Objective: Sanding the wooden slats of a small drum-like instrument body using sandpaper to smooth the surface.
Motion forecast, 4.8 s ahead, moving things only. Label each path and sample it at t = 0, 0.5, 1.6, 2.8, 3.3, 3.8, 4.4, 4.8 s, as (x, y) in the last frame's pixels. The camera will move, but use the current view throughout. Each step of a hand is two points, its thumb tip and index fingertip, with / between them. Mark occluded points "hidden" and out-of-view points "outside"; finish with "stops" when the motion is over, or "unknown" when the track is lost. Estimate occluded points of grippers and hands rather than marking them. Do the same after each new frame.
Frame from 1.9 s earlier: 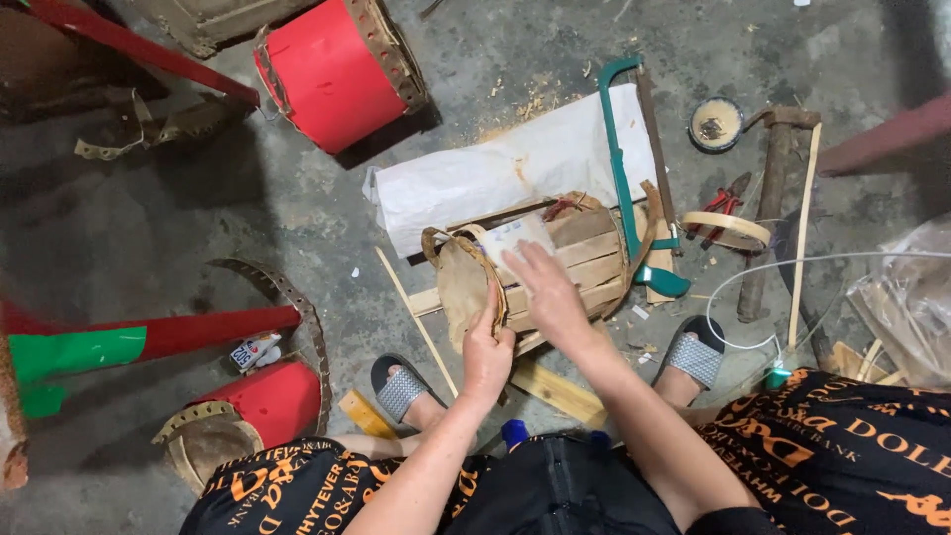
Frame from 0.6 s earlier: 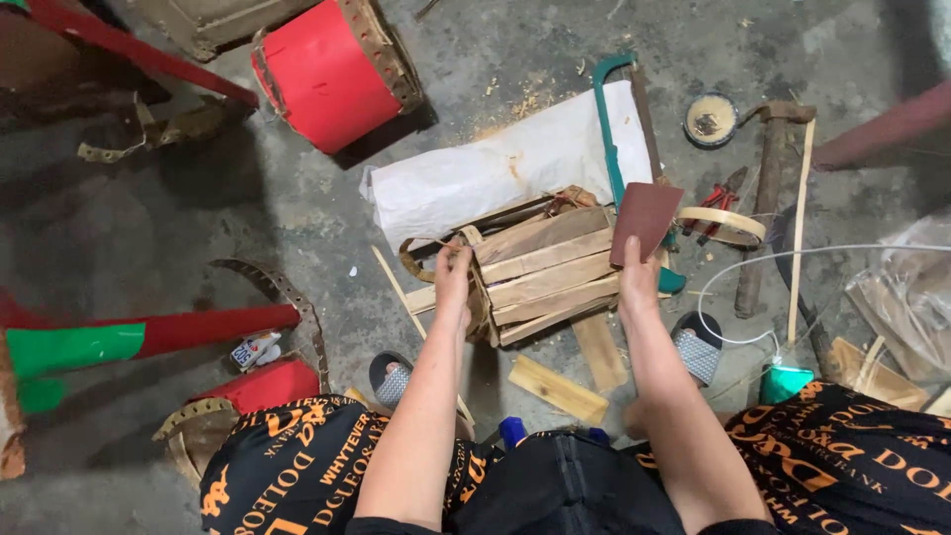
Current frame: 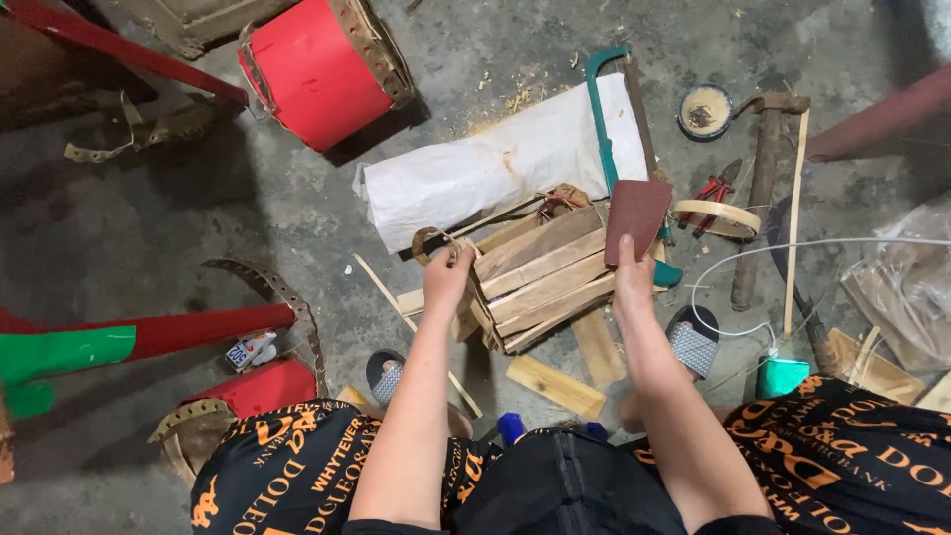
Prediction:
wooden slatted drum body: (538, 270) (541, 274) (513, 273) (507, 272) (510, 271) (506, 270) stops
sandpaper sheet: (637, 220) (635, 219) (618, 219) (564, 248) (512, 264) (562, 241) (528, 263) (551, 252)
left hand: (472, 249)/(465, 255) (484, 276)/(471, 274) (466, 291)/(447, 288) (468, 285)/(450, 284) (466, 284)/(453, 286) (464, 287)/(450, 285) (452, 283)/(435, 278) (448, 284)/(434, 280)
right hand: (622, 231)/(627, 240) (618, 231)/(629, 241) (610, 237)/(601, 245) (556, 281)/(534, 241) (513, 302)/(475, 276) (557, 280)/(526, 237) (531, 293)/(491, 269) (550, 292)/(524, 247)

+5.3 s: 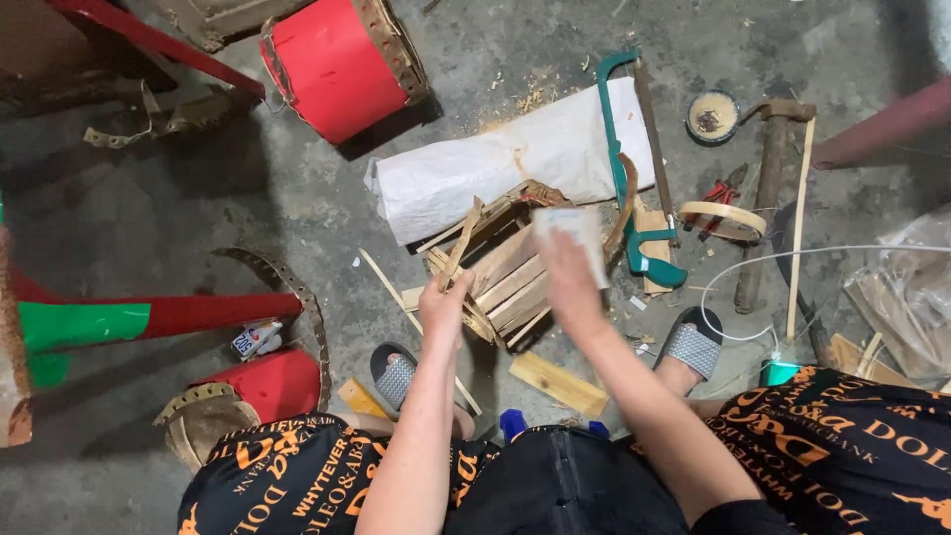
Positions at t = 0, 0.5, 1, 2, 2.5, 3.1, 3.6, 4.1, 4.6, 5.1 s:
wooden slatted drum body: (513, 266) (513, 265) (516, 263) (553, 270) (533, 244) (468, 183) (466, 179) (465, 178) (469, 172) (478, 179)
sandpaper sheet: (569, 244) (560, 242) (559, 242) (634, 208) (631, 174) (526, 140) (517, 142) (522, 132) (496, 189) (567, 117)
left hand: (470, 276)/(456, 273) (472, 277)/(453, 276) (476, 277)/(457, 277) (529, 317)/(509, 288) (512, 307)/(496, 297) (462, 229)/(449, 222) (454, 223)/(445, 217) stops
right hand: (564, 271)/(536, 238) (550, 277)/(526, 242) (550, 279)/(527, 240) (644, 222)/(642, 216) (647, 192)/(641, 187) (545, 189)/(516, 156) (525, 193)/(495, 175) (536, 178)/(495, 155) (508, 224)/(469, 216) (550, 163)/(523, 139)

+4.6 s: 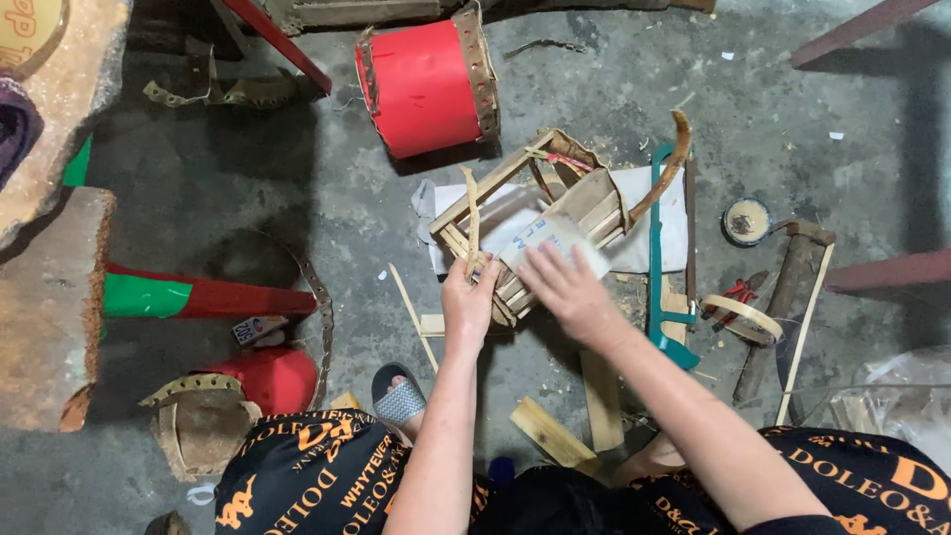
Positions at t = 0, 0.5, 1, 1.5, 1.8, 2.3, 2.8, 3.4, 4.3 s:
wooden slatted drum body: (526, 224) (531, 232) (524, 232) (534, 229) (553, 265) (556, 322) (546, 318) (536, 291) (536, 291)
sandpaper sheet: (550, 248) (637, 206) (600, 223) (658, 162) (632, 217) (638, 285) (571, 302) (562, 302) (558, 282)
left hand: (497, 267)/(489, 259) (495, 272)/(487, 262) (489, 272)/(481, 264) (499, 275)/(493, 267) (515, 301)/(505, 295) (508, 307)/(493, 302) (480, 298)/(470, 293) (455, 342)/(432, 298) (261, 466)/(246, 462)
right hand: (551, 283)/(518, 266) (609, 240)/(591, 212) (588, 262)/(567, 227) (679, 207)/(663, 173) (652, 238)/(639, 209) (646, 295)/(644, 274) (570, 336)/(551, 309) (557, 337)/(536, 304) (562, 328)/(534, 289)

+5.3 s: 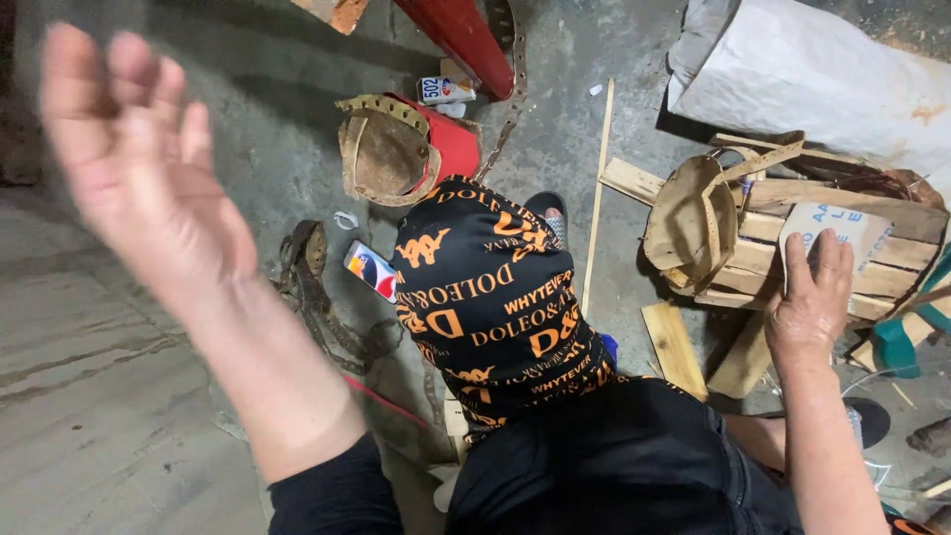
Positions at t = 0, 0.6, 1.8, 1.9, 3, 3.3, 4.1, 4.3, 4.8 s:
wooden slatted drum body: (795, 232) (786, 254) (793, 285) (791, 286) (825, 276) (897, 228) (862, 209) (857, 210) (841, 209)
sandpaper sheet: (829, 244) (798, 249) (912, 296) (908, 296) outside outside outside outside (935, 238)
left hand: (152, 109)/(65, 46) (716, 245)/(668, 217) (754, 256)/(729, 228) (754, 253)/(726, 227) (798, 310)/(768, 266) (849, 251)/(823, 202) (802, 211)/(775, 173) (799, 208)/(769, 174) (779, 206)/(758, 178)
right hand: (788, 294)/(794, 236) (769, 288)/(770, 245) (898, 325)/(908, 301) (896, 326)/(907, 302) outside outside outside outside (888, 253)/(907, 204)

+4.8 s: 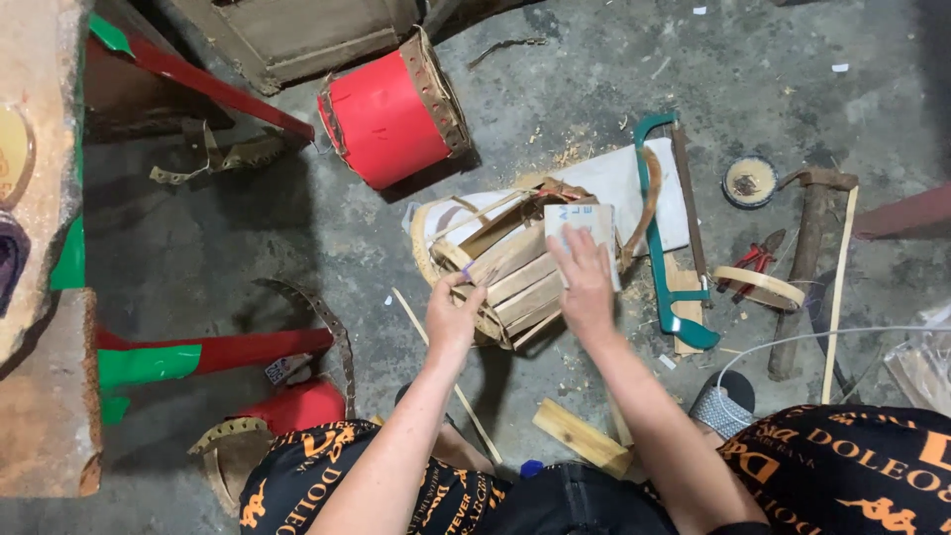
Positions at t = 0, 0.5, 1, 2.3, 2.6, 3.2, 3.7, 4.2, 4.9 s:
wooden slatted drum body: (520, 265) (528, 271) (528, 271) (532, 266) (530, 267) (528, 266) (532, 269) (535, 273) (552, 268)
sandpaper sheet: (581, 242) (564, 255) (579, 246) (553, 267) (580, 257) (546, 277) (632, 246) (628, 263) (651, 250)
left hand: (485, 290)/(466, 279) (505, 298)/(479, 284) (500, 289)/(487, 294) (482, 277)/(474, 281) (481, 276)/(474, 281) (475, 273)/(468, 278) (480, 277)/(471, 280) (464, 271)/(460, 274) (524, 306)/(488, 285)
right hand: (571, 266)/(548, 237) (556, 287)/(529, 255) (578, 270)/(552, 241) (546, 297)/(525, 261) (572, 285)/(547, 251) (545, 303)/(510, 284) (636, 257)/(644, 249) (615, 260)/(622, 256) (639, 242)/(642, 242)

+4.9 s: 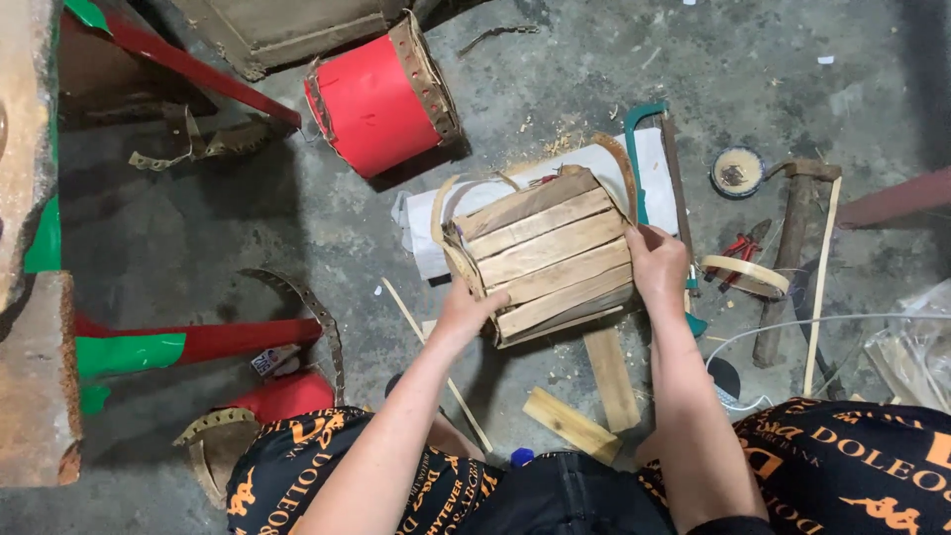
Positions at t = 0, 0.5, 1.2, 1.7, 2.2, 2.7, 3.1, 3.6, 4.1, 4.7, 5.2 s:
wooden slatted drum body: (544, 256) (544, 253) (547, 247) (551, 252) (538, 244) (537, 238) (535, 237) (532, 232) (538, 244) stops
sandpaper sheet: (642, 238) (634, 222) (540, 246) (550, 228) (626, 177) (542, 236) (550, 236) (640, 228) (639, 222) (636, 215) (554, 239)
left hand: (515, 293)/(479, 272) (491, 283)/(474, 285) (495, 288)/(482, 279) (502, 292)/(489, 286) (480, 269)/(460, 254) (461, 266)/(450, 251) (460, 265)/(449, 248) (454, 260)/(447, 251) (459, 260)/(457, 265) (491, 257)/(446, 224) (482, 273)/(469, 231)
right hand: (631, 229)/(634, 230) (638, 230)/(629, 212) (538, 282)/(508, 254) (552, 275)/(524, 242) (634, 227)/(607, 195) (536, 267)/(509, 253) (545, 269)/(515, 247) (641, 226)/(633, 205) (645, 228)/(633, 208) (644, 221)/(633, 197) (532, 266)/(523, 237)

